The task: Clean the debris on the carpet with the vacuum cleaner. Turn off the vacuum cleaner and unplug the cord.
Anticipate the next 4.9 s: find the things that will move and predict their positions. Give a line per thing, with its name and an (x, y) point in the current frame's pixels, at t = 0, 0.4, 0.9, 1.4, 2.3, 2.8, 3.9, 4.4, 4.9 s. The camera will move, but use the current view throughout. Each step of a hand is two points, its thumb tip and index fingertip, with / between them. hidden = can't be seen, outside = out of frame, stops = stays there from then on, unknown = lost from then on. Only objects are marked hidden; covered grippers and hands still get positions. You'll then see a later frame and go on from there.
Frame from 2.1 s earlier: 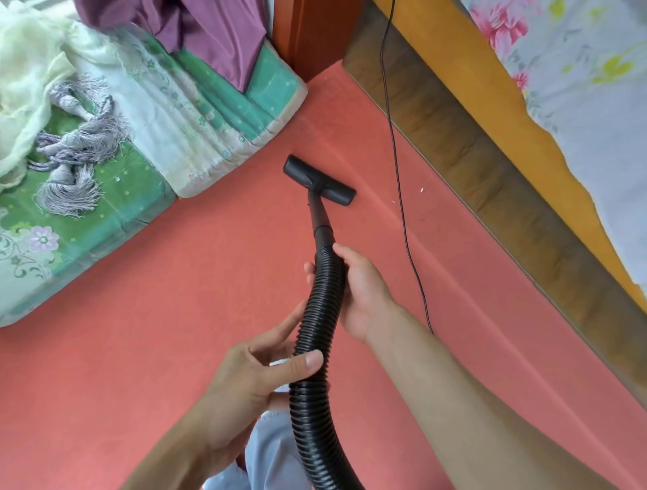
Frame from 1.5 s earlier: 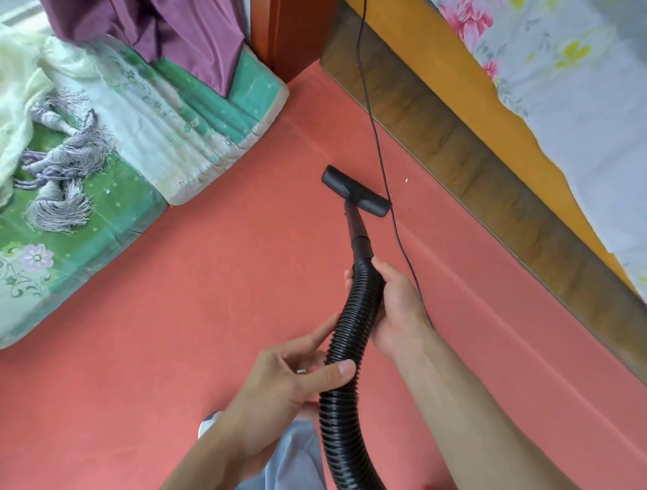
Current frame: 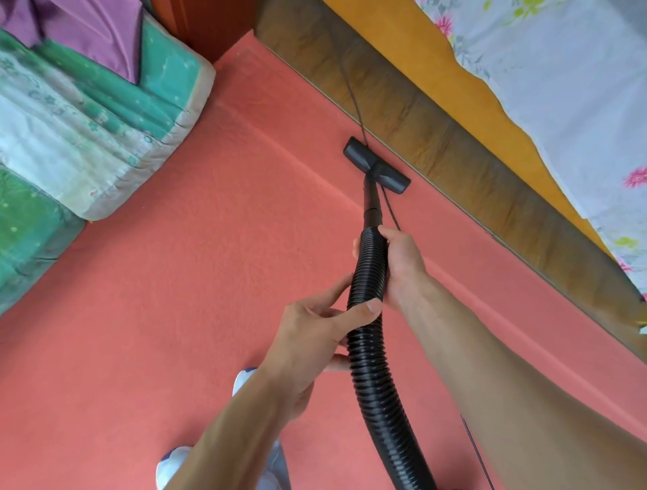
black vacuum hose with wand and nozzle: (372, 248) (374, 287) (339, 334) outside outside outside outside stops
left hand: (383, 308)/(370, 273) (395, 438)/(373, 333) (356, 474)/(351, 415) outside outside outside outside outside outside
right hand: (372, 230)/(361, 235) (369, 268)/(353, 277) (334, 322)/(323, 329) outside outside outside outside outside outside

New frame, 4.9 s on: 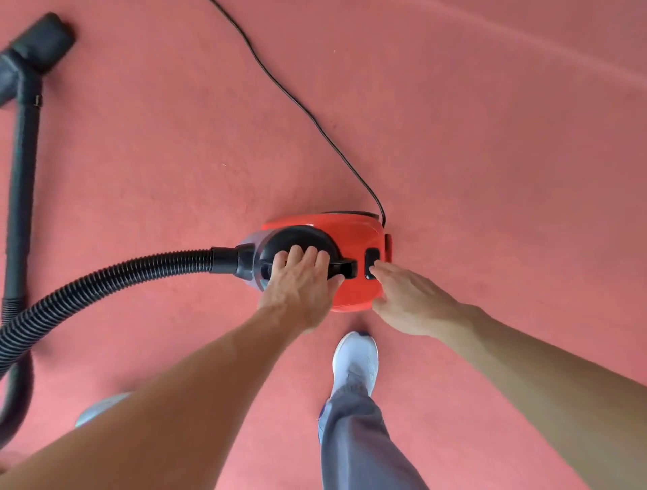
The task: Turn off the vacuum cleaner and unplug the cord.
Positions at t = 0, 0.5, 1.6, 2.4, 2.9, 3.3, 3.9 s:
right hand: (379, 296)/(373, 282) (360, 310)/(369, 271) unknown

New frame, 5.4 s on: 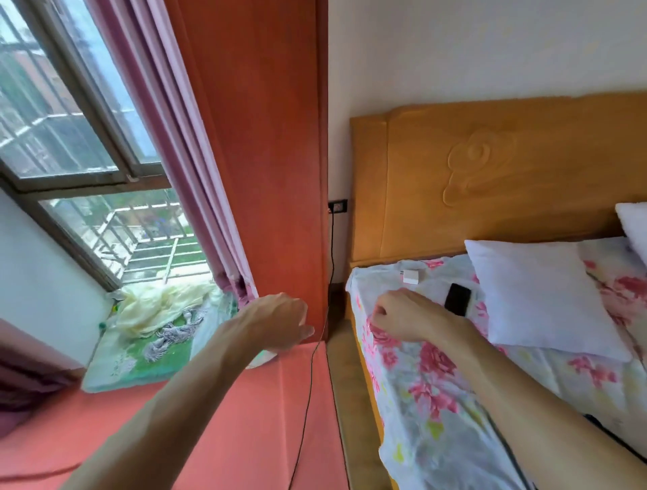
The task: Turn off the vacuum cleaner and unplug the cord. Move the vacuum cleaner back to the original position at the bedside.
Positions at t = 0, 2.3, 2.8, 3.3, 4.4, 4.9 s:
black power cord with plug: (311, 364) (311, 364) (317, 347) (343, 270) (207, 344) (125, 446)

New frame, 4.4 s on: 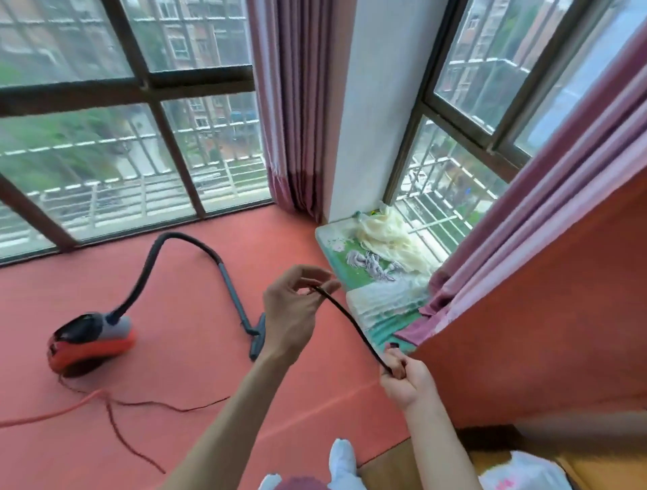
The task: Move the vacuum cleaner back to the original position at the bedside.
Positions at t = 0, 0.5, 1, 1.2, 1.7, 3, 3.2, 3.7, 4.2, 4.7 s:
black power cord with plug: (354, 323) (255, 306) (222, 358) (208, 329) (8, 239) outside outside outside outside outside
left hand: (340, 282)/(331, 276) (242, 269)/(233, 269) (134, 372)/(153, 375) (149, 323)/(173, 318) outside outside outside outside outside outside
right hand: (387, 357)/(395, 351) (282, 315)/(273, 303) (224, 279)/(220, 277) (183, 257)/(176, 259) (70, 186)/(52, 192) outside outside outside outside outside

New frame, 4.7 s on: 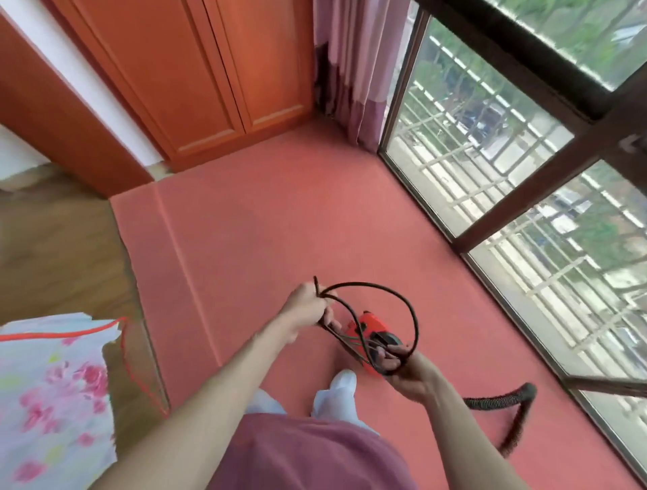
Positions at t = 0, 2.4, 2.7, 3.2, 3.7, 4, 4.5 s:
black power cord with plug: (369, 325) hidden (347, 334) (347, 325) (346, 336) (349, 330) (371, 322)

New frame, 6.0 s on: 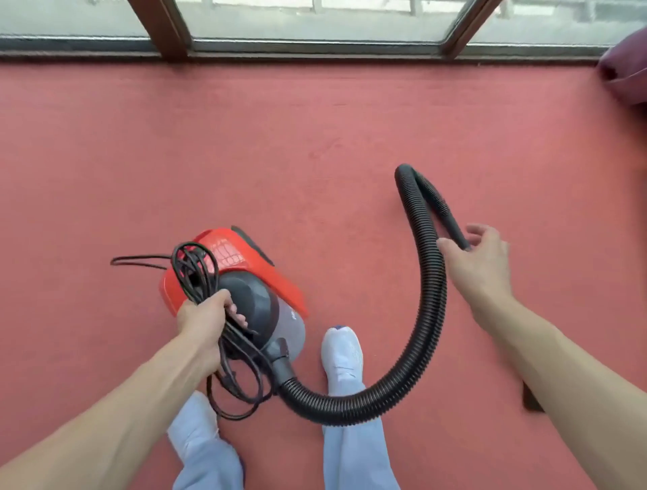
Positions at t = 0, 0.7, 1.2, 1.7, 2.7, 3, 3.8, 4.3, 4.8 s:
red canister vacuum cleaner: (238, 298) (318, 197) (389, 203) (400, 207) (402, 207) (394, 214) outside hidden hidden
black vacuum hose with wand and nozzle: (450, 224) (412, 263) (412, 263) (412, 263) (405, 250) (420, 272) hidden hidden hidden
black power cord with plug: (212, 313) (336, 195) (415, 203) (437, 201) (429, 204) (414, 219) hidden hidden hidden
left hand: (232, 307)/(227, 301) (320, 206)/(319, 196) (393, 200)/(396, 192) (420, 193)/(421, 189) (415, 196)/(415, 192) (391, 215)/(391, 211) unknown
right hand: (437, 240)/(462, 229) (307, 314)/(312, 301) (312, 260)/(309, 250) (406, 281)/(406, 287) (390, 256)/(380, 261) (379, 281)/(377, 287) unknown

